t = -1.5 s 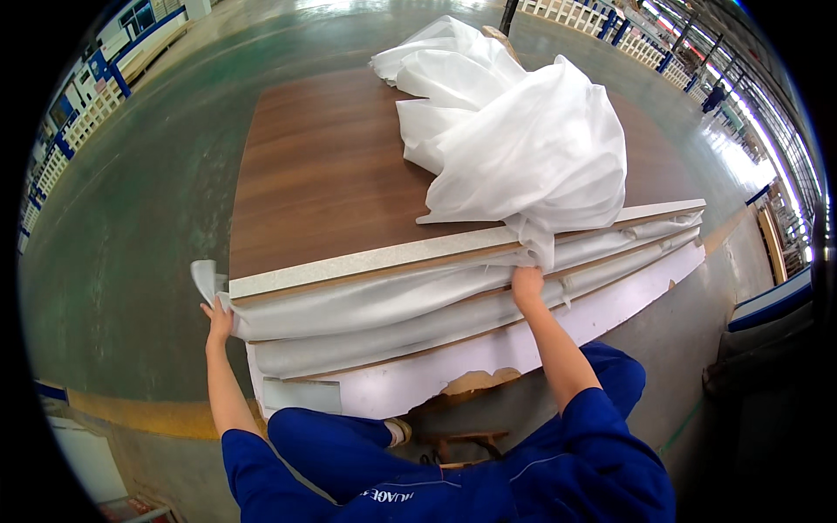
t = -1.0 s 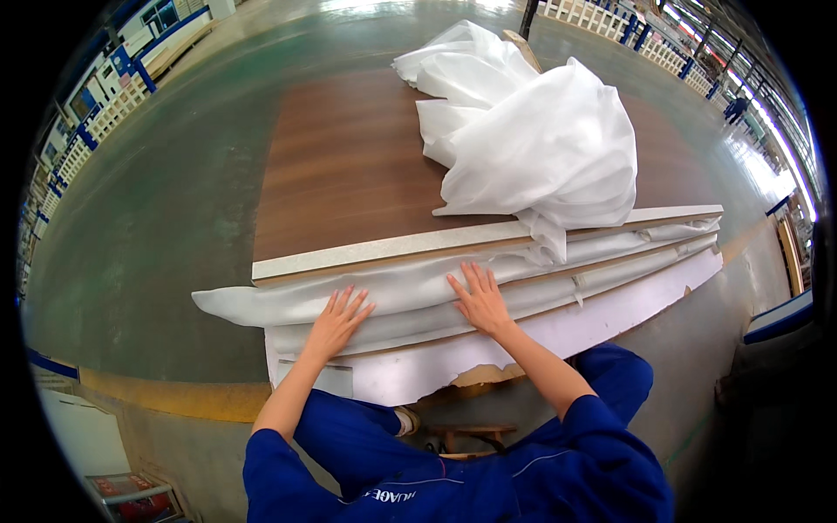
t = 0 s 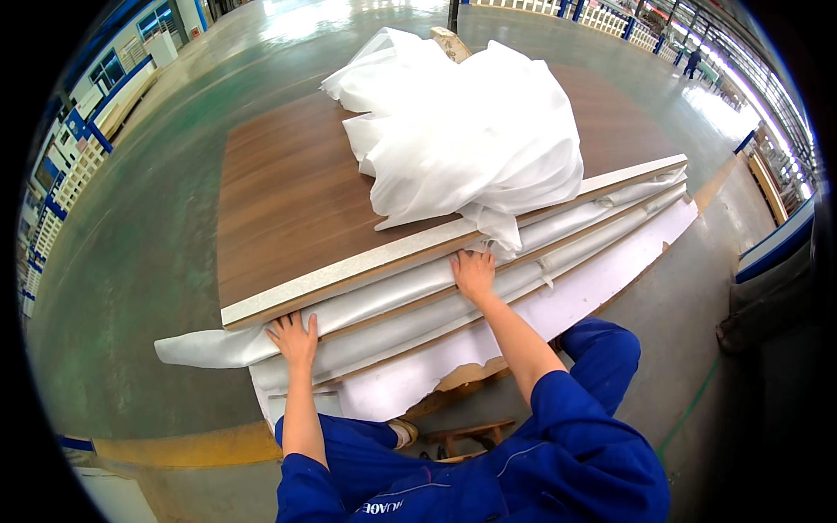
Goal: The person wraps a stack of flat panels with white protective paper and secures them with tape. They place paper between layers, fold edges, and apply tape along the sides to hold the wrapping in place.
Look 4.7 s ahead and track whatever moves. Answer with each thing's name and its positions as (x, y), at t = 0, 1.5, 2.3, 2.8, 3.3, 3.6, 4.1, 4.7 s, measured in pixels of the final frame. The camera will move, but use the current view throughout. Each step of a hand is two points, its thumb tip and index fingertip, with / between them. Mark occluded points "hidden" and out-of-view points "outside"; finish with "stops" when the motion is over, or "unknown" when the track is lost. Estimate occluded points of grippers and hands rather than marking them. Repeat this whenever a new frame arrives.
long white foam wrapping strip: (425, 280) (437, 275) (408, 283) (406, 285) (412, 283) (415, 283) (431, 275) (437, 269)
left hand: (315, 320)/(294, 308) (310, 319)/(287, 308) (237, 343)/(218, 348) (252, 331)/(231, 340) (252, 331)/(228, 347) (251, 335)/(235, 350) (248, 338)/(239, 355) (265, 345)/(239, 342)
right hand: (452, 263)/(461, 254) (479, 246)/(494, 235) (502, 240)/(509, 236) (501, 265)/(506, 244) (477, 262)/(489, 242) (478, 258)/(489, 240) (471, 268)/(485, 246) (494, 270)/(507, 250)

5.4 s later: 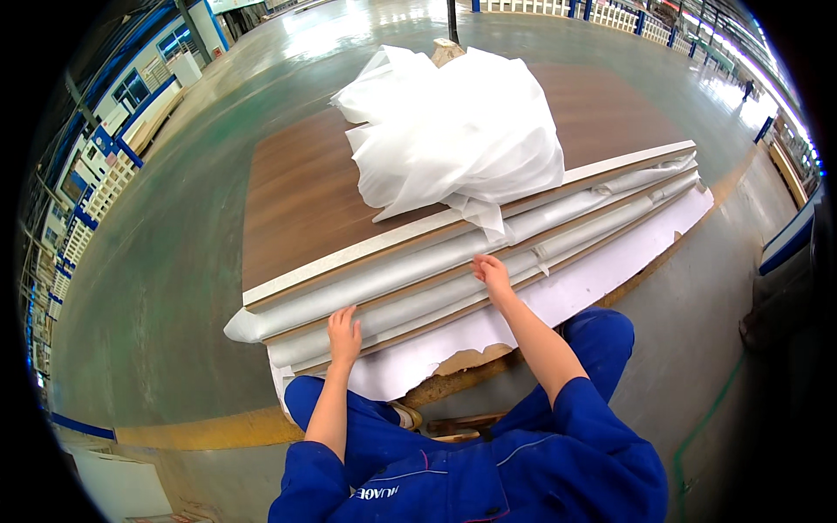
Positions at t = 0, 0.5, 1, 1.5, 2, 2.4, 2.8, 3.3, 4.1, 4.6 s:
left hand: (357, 322)/(353, 307) (361, 324)/(355, 307) (371, 334)/(370, 321) (424, 375)/(429, 364) (389, 327)/(397, 329) (387, 312)/(393, 320) (384, 309)/(391, 318) (397, 340)/(392, 321) (406, 350)/(397, 326) (397, 352)/(392, 328)
right hand: (478, 265)/(475, 256) (470, 253)/(472, 244) (475, 338)/(471, 335) (452, 363)/(448, 364) (460, 363)/(454, 363) (465, 367)/(461, 367) (463, 368)/(460, 371) (463, 369)/(461, 370) (466, 377)/(464, 376) (446, 336)/(433, 320)

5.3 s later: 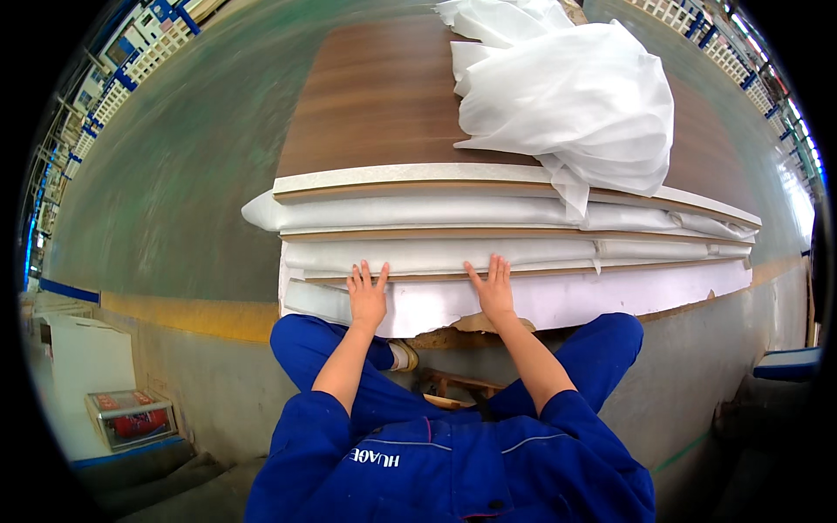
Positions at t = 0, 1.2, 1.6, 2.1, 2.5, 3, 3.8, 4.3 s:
small wooden stool: (458, 390) (458, 390) (458, 390) (458, 390) (447, 392) (442, 392) (553, 386) (632, 380)
left hand: (382, 294)/(386, 264) (399, 304)/(416, 283) (428, 301)/(439, 285) (361, 320)/(352, 305) (415, 374)/(403, 366) (436, 391)/(434, 388) (538, 425)/(531, 425) (616, 401)/(605, 399)

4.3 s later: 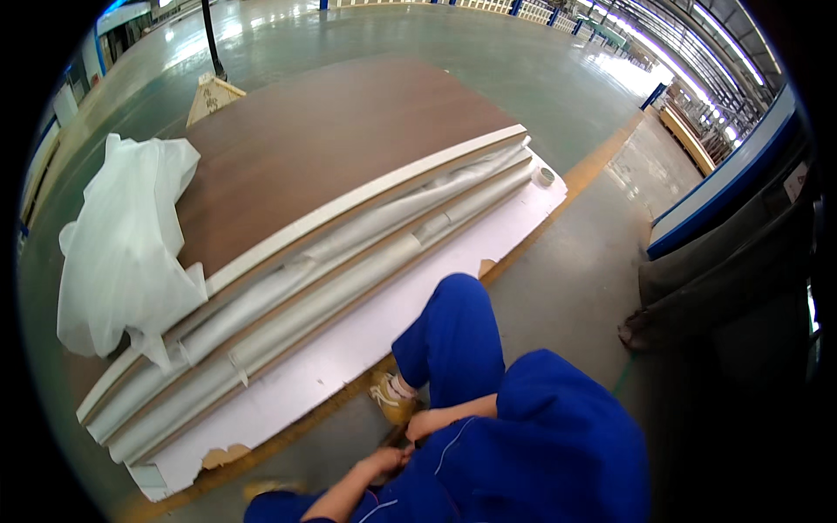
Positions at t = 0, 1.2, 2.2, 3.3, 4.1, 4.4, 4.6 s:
roll of tape: (543, 177) (543, 177) (537, 173) (568, 200) (539, 209) (547, 223) (554, 222)
torn strip of tape: hidden hidden hidden hidden (521, 217) (529, 228) (544, 231)
small wooden stool: (396, 445) (469, 380) (510, 356) (534, 295) stops
left hand: (411, 461)/(404, 459) (480, 410)/(474, 410) (519, 349)/(510, 354) (545, 212)/(521, 199) (513, 214)/(512, 214) (524, 222)/(519, 221) (535, 224)/(528, 208)
right hand: (410, 448)/(414, 438) (490, 402)/(490, 396) (529, 187)/(527, 182) (570, 219)/(567, 212) (532, 219)/(532, 216) (537, 229)/(532, 227) (544, 231)/(542, 231)

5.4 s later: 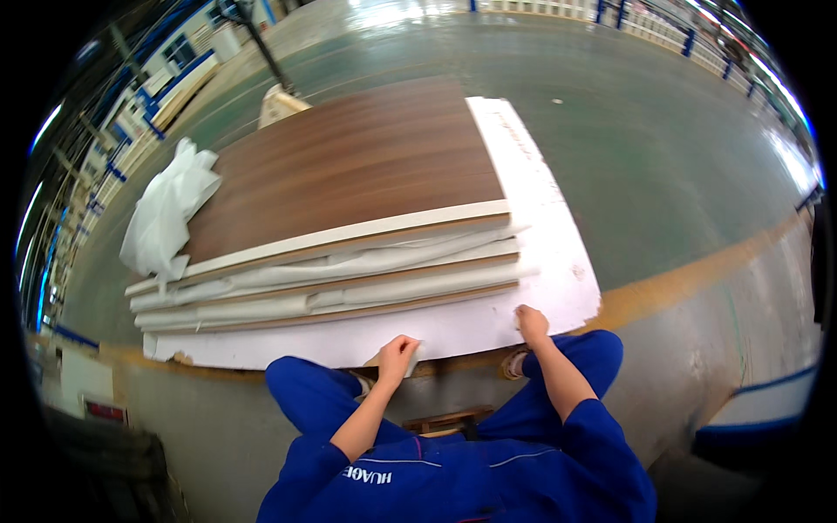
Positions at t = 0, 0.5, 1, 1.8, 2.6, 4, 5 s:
long white foam wrapping strip: (307, 272) (307, 272) (291, 273) (286, 274) (278, 282) (313, 267) (304, 264)
torn strip of tape: (413, 360) (317, 295) (292, 298) (285, 270) (256, 281) (335, 263) (332, 256)
left hand: (417, 342)/(415, 344) (341, 315)/(310, 293) (279, 293)/(252, 305) (306, 269)/(277, 276) (285, 264)/(252, 274) (367, 268)/(339, 256) (365, 263)/(338, 249)
right hand: (515, 312)/(516, 311) (469, 310)/(460, 290) (346, 284)/(329, 272) (340, 276)/(326, 259) (336, 274)/(318, 264) (374, 275)/(368, 256) (413, 270)/(403, 251)

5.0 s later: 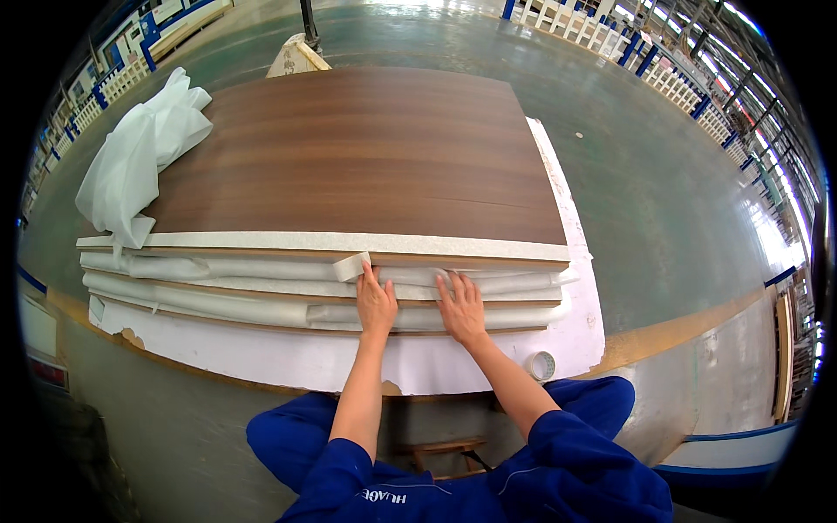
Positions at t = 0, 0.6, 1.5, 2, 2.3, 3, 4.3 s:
long white foam wrapping strip: (314, 272) (323, 273) (352, 278) (368, 276) (363, 273) (393, 281) (406, 277)
torn strip of tape: (351, 267) (349, 266) (393, 379) (417, 381) (451, 371) (535, 313) (536, 283)
left hand: (389, 282)/(363, 261) (386, 288)/(361, 262) (395, 372)/(394, 354) (421, 382)/(423, 365) (455, 371)/(461, 351) (518, 332)/(517, 306) (524, 310)/(534, 283)
right hand: (445, 300)/(441, 278) (484, 306)/(473, 286) (558, 274)/(571, 266) (554, 273)/(551, 285) (548, 275)/(549, 285) (548, 313)/(545, 318) (543, 285)/(545, 287)

